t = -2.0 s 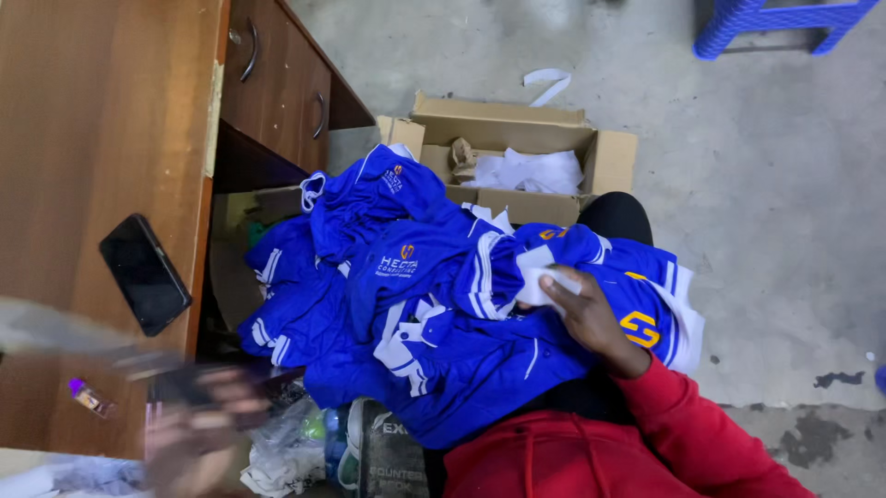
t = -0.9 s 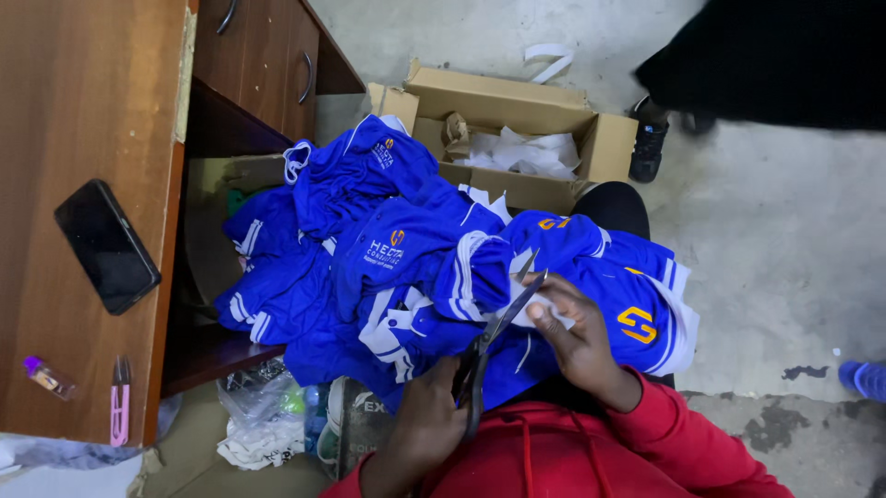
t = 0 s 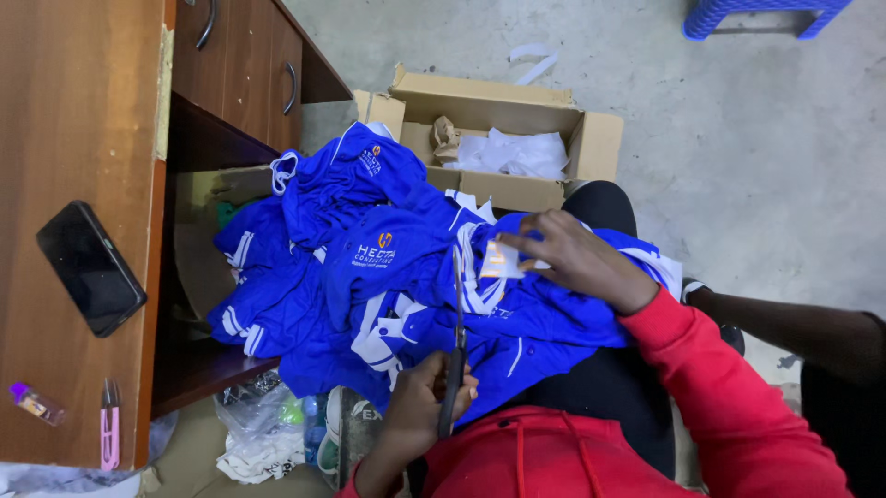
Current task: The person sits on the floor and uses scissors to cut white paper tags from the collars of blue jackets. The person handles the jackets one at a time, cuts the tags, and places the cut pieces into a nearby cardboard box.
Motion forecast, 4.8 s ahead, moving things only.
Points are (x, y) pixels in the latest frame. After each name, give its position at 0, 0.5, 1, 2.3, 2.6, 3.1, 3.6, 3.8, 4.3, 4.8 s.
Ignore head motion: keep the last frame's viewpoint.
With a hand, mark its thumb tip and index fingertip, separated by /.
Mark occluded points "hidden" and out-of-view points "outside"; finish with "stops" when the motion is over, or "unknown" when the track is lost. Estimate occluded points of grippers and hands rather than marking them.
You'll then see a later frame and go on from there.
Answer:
large black-handled scissors: (458, 339) (467, 331) (459, 323) (451, 363) (450, 358) (420, 344) (400, 275) (153, 313) (272, 306) (365, 274)
blue polo shirt with logo: (395, 270) (391, 270) (391, 268) (384, 276) (380, 280) (380, 278) (379, 278) (296, 273) (278, 315) (278, 315)
blue polo shirt with logo: (485, 346) (485, 346) (485, 346) (485, 346) (485, 346) (485, 346) (485, 346) (485, 346) (485, 346) (455, 267)
small white paper scrap: (533, 263) (526, 312) hidden (465, 320) (470, 331) (460, 353) (507, 304) (577, 279) (546, 129) hidden
left hand: (475, 399)/(471, 382) (489, 383)/(482, 359) (478, 368)/(473, 348) (452, 430)/(443, 402) (456, 422)/(442, 385) (440, 393)/(430, 384) (404, 316)/(384, 298) (221, 329)/(195, 330) (287, 339)/(267, 344) (409, 333)/(401, 308)
right hand: (524, 266)/(502, 240) (510, 298)/(511, 284) (510, 292)/(512, 288) (466, 326)/(481, 349) (465, 340)/(466, 353) (454, 359)/(429, 344) (502, 318)/(497, 312) (560, 276)/(540, 271) (523, 147)/(521, 127) (537, 236)/(540, 237)

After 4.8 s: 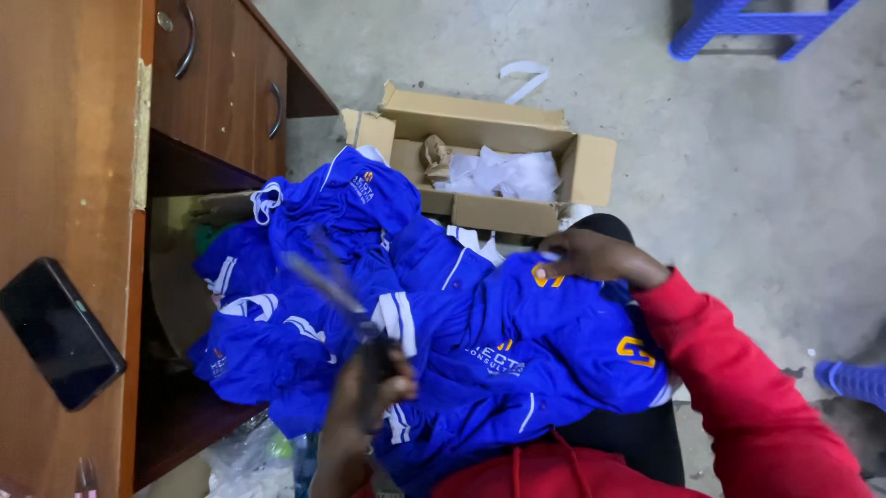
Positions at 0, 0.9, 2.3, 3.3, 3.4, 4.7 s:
large black-handled scissors: (363, 325) (402, 357) (403, 326) (448, 342) (454, 344) (500, 317)
blue polo shirt with logo: (471, 346) (459, 374) (464, 373) (448, 379) (451, 376) (437, 368)
white backing paper sheet: hidden (499, 426) (493, 399) (531, 359) (529, 357) (527, 373)
left hand: (411, 388)/(401, 360) (480, 405)/(460, 395) (439, 351)/(451, 348) (507, 390)/(475, 349) (517, 395)/(485, 347) (520, 354)/(491, 343)
right hand: (541, 281)/(542, 279) (532, 452)/(523, 440) (542, 419)/(544, 412) (527, 403)/(541, 351) (516, 391)/(529, 357) (526, 357)/(531, 357)

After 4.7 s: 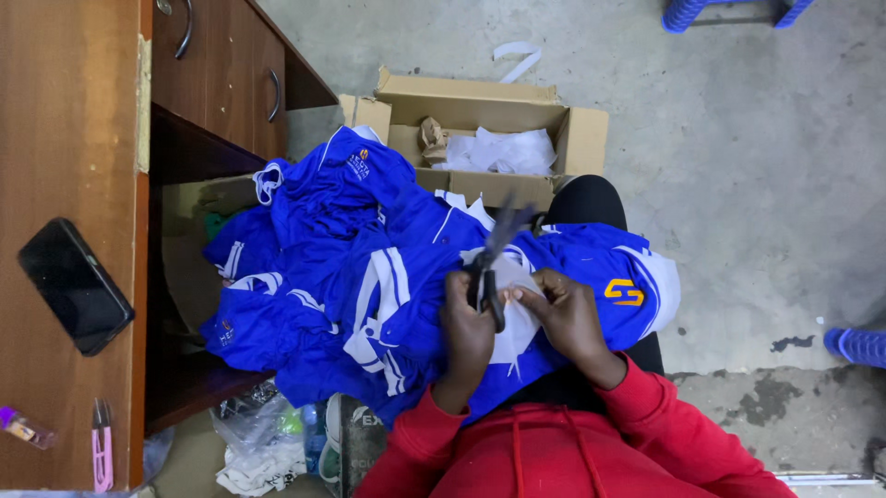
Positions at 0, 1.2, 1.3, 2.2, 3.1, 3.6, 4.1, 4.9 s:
large black-handled scissors: (486, 263) (429, 248) (432, 250) (504, 273) (437, 224) (441, 265) (459, 312) (472, 390)
blue polo shirt with logo: (422, 304) (418, 301) (418, 302) (425, 294) (422, 270) (422, 270) (436, 303) (431, 311)
white backing paper sheet: (509, 307) (595, 301) (587, 296) (551, 262) (507, 130) (506, 146) (506, 146) hidden
white paper strip: hidden (545, 336) (545, 336) (545, 336) (545, 336) (545, 336) (555, 316) (541, 296)
left hand: (506, 297)/(478, 288) (492, 287)/(467, 271) (501, 292)/(469, 267) (540, 298)/(519, 282) (492, 275)/(479, 268) (484, 316)/(472, 302) (492, 372)/(481, 357) (473, 450)/(464, 420)
right hand: (511, 297)/(516, 298) (584, 311)/(574, 305) (578, 307)/(565, 309) (560, 281)/(574, 257) (523, 125)/(521, 124) (527, 148)/(524, 161) (559, 335)/(542, 318) (552, 290)/(519, 279)

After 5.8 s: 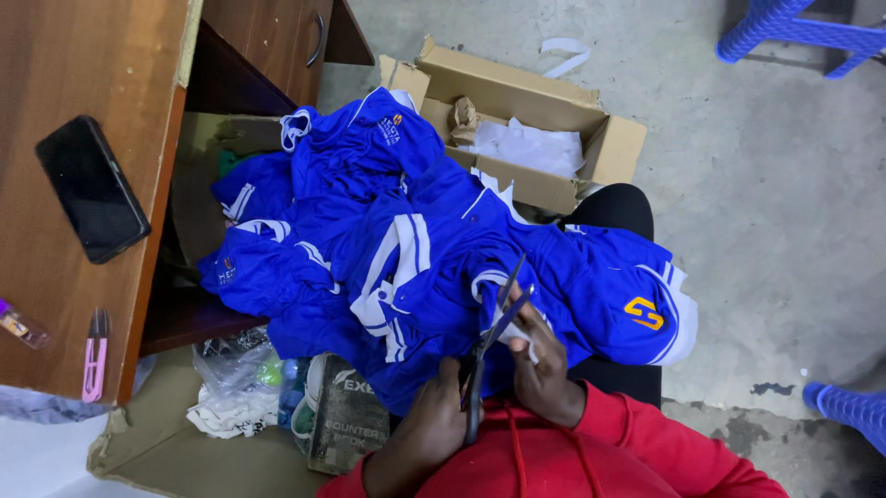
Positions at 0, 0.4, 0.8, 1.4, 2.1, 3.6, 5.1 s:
large black-handled scissors: (483, 346) (433, 327) (468, 315) (516, 277) (469, 260) (470, 374) (459, 334)
blue polo shirt with logo: (429, 284) (436, 285) (440, 282) (448, 285) (449, 284) (448, 287) (427, 277)
white paper strip: (515, 332) (537, 353) (543, 320) (590, 334) (581, 300) (561, 281) (490, 359)
left hand: (478, 407)/(465, 392) (455, 387)/(453, 373) (479, 379)/(471, 363) (527, 339)/(521, 310) (517, 318)/(504, 298) (455, 435)/(447, 417) (468, 383)/(450, 376)
right hand: (521, 347)/(518, 303) (527, 357)/(516, 353) (539, 342)/(546, 313) (597, 347)/(585, 336) (569, 305)/(568, 292) (562, 280)/(556, 283) (504, 359)/(507, 361)

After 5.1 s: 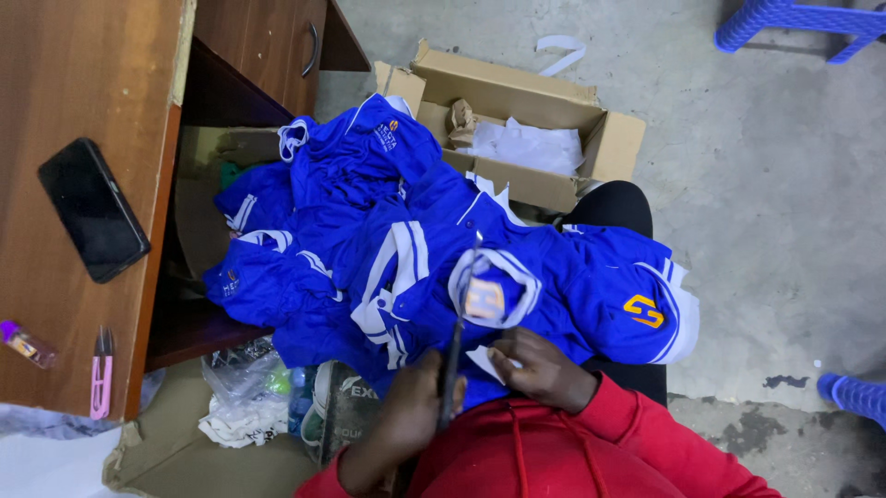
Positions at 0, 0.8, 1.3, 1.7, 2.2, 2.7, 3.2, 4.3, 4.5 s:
large black-handled scissors: (455, 339) (185, 273) (366, 244) (344, 252) (456, 247) (442, 252) (504, 313) (521, 318) (513, 303)
blue polo shirt with logo: (422, 284) (288, 267) (286, 288) stops
blue polo shirt with logo: (609, 297) (609, 297) (609, 297) (609, 297) (504, 302) (503, 311) (450, 292) (443, 291) (438, 288)
white paper strip: (487, 362) (576, 297) (555, 126) (542, 125) hidden hidden hidden hidden hidden
white backing paper sheet: hidden hidden hidden hidden hidden hidden (551, 368) (546, 270) (554, 276)
left hand: (466, 387)/(448, 381) (227, 285)/(198, 301) (379, 278)/(356, 273) (374, 282)/(360, 274) (483, 308)/(467, 291) (482, 308)/(469, 285) (546, 378)/(515, 325) (545, 352)/(527, 306) (541, 330)/(522, 301)
right hand: (501, 362)/(505, 364) (570, 298)/(571, 300) (546, 129)/(542, 118) (554, 96)/(561, 99) (568, 295)/(573, 282) (600, 311)/(620, 271) (554, 373)/(567, 329) (572, 307)/(563, 307) (602, 308)/(596, 324)

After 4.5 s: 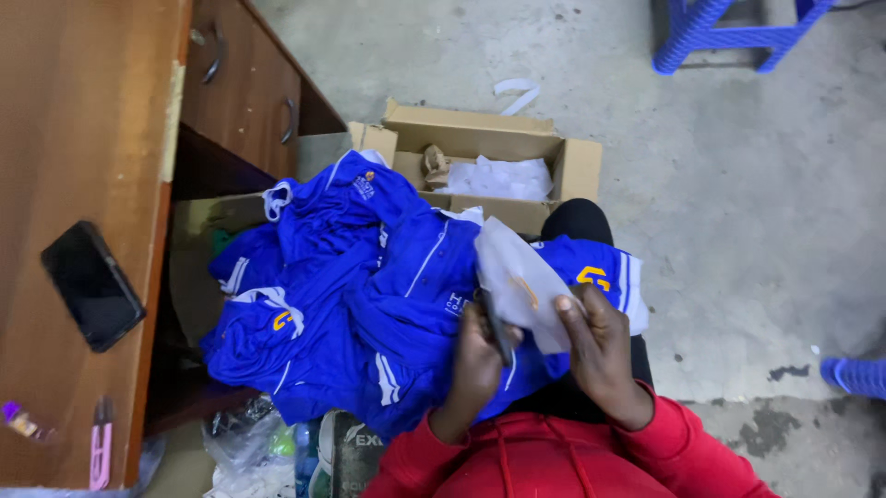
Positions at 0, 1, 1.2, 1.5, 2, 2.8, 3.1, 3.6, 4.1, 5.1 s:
large black-handled scissors: (491, 315) (460, 289) (463, 290) (390, 285) (496, 277) (549, 276) (552, 280) (486, 260) (440, 215) (418, 264)
blue polo shirt with logo: (422, 311) (427, 308) (426, 310) (436, 294) (427, 307) (431, 308) (430, 307) (426, 304) (452, 312) (452, 312)
white backing paper sheet: (523, 284) (512, 324) (511, 320) (485, 314) (534, 312) (555, 325) (651, 299) (530, 287) (498, 143) (490, 152)
left hand: (520, 338)/(500, 313) (505, 341)/(484, 321) (520, 355)/(502, 323) (482, 346)/(473, 320) (510, 318)/(493, 303) (537, 330)/(518, 296) (526, 329)/(515, 298) (518, 312)/(496, 290) (480, 250)/(479, 248) (463, 308)/(459, 300)
right hand: (566, 306)/(565, 322) (504, 326)/(512, 306) (514, 323)/(524, 310) (514, 321)/(513, 304) (554, 326)/(557, 322) (556, 341)/(572, 357) (619, 342)/(611, 351) (527, 321)/(528, 331) (507, 161)/(516, 166) (541, 317)/(518, 312)

